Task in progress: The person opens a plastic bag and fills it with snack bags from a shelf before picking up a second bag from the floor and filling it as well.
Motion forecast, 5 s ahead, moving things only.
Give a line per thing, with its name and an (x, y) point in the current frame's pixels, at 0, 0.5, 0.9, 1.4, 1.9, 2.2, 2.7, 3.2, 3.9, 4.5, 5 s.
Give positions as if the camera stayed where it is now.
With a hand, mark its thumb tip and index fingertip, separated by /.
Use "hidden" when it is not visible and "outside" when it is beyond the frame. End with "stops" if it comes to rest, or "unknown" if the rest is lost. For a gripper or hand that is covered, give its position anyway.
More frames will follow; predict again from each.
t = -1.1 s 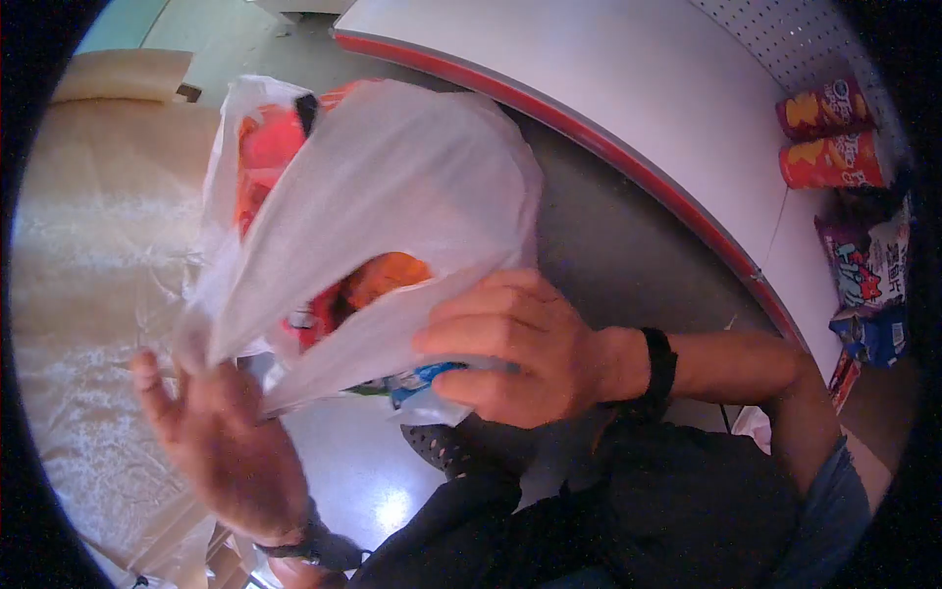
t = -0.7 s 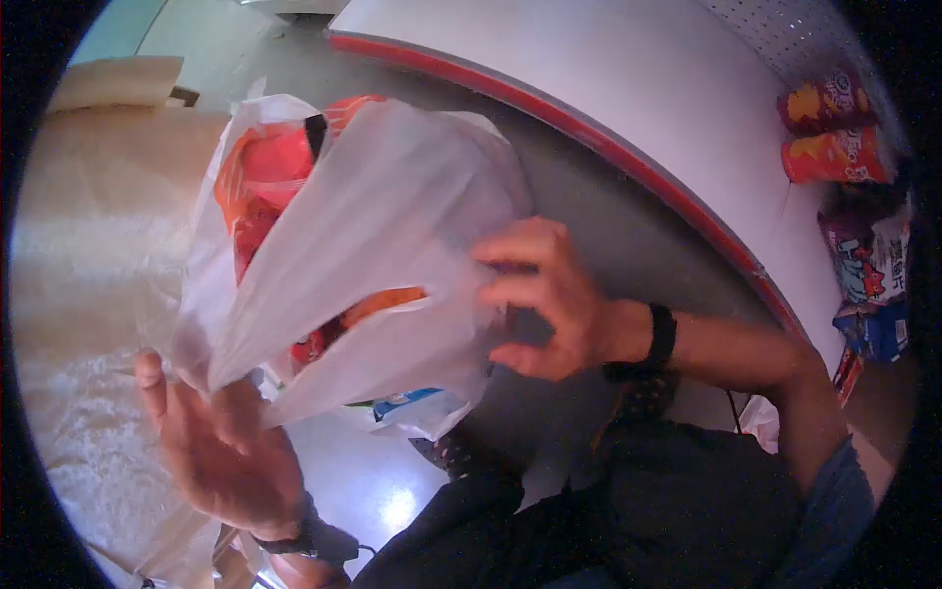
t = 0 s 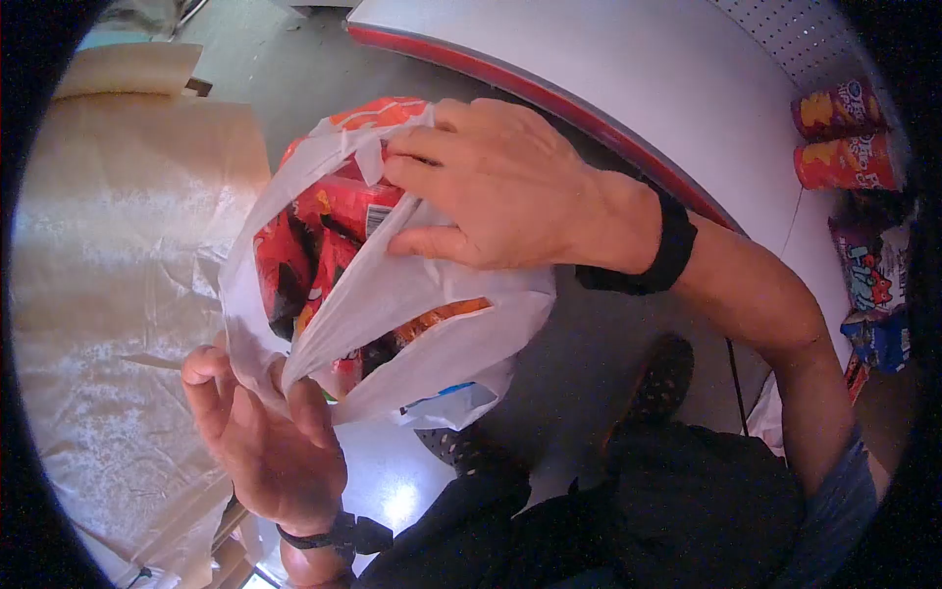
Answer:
white plastic bag full of snacks: (390, 272) (380, 269) (395, 266) (368, 287) (252, 326) (270, 327) (352, 353) (281, 498) (263, 411) (351, 428) (351, 428)
left hand: (242, 392)/(214, 340) (235, 402)/(223, 345) (231, 394)/(227, 344) (235, 405)/(229, 343) (238, 397)/(226, 343) (210, 401)/(197, 350) (133, 487)/(141, 452) (203, 572)/(168, 576) (167, 447)/(168, 442) (356, 404)/(344, 383) (579, 414)/(579, 391)
right hand: (409, 252)/(408, 183) (465, 160)/(439, 133) (442, 210)/(429, 190) (443, 232)/(399, 227) (399, 177)/(426, 150) (434, 180)/(455, 147) (487, 162)/(494, 136) (434, 201)/(435, 183) (521, 227)/(528, 209) (548, 317)/(552, 300) (582, 365)/(584, 349)

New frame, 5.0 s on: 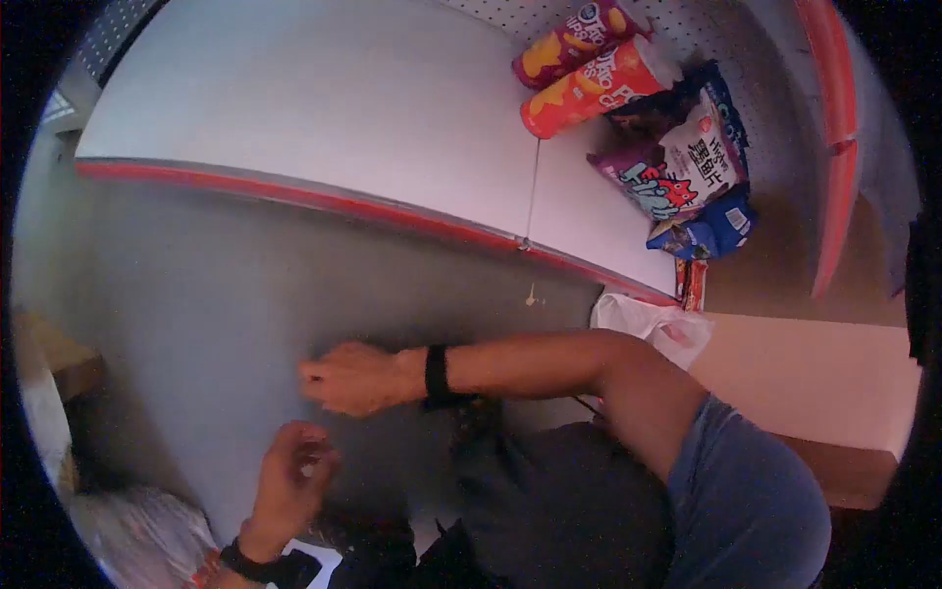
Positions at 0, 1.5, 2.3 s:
empty white plastic bag with orange print: (652, 324) (652, 324) (605, 347)
left hand: (334, 463)/(322, 439) (340, 446)/(333, 433) (351, 421)/(349, 409)
right hand: (329, 407)/(323, 390) (564, 332)/(562, 319) (620, 337)/(644, 321)

